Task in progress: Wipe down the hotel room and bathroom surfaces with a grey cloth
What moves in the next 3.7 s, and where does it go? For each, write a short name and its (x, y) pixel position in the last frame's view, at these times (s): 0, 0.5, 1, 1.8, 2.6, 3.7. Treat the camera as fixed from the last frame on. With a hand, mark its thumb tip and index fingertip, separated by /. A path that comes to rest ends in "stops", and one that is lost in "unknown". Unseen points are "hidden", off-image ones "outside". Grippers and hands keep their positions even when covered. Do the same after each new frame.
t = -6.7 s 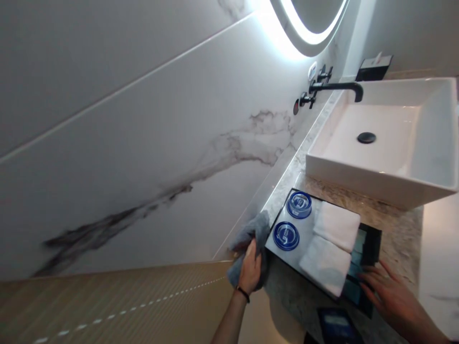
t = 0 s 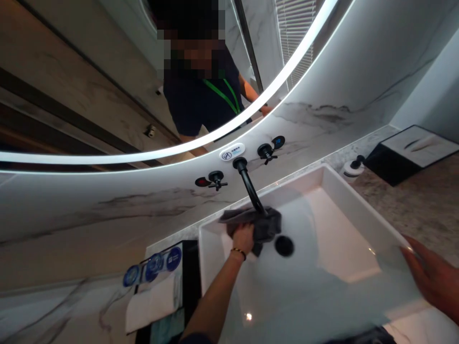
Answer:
grey cloth: (252, 227) (310, 271) (327, 149) (448, 200) (343, 139) (387, 207)
white soap dispenser with black pump: (354, 168) (354, 168) (354, 168) (356, 171) (404, 129) (342, 161)
left hand: (252, 235)/(257, 232) (321, 283)/(326, 281) (332, 175)/(338, 171) (417, 201)/(402, 185) (347, 132)/(340, 121) (406, 232)/(386, 208)

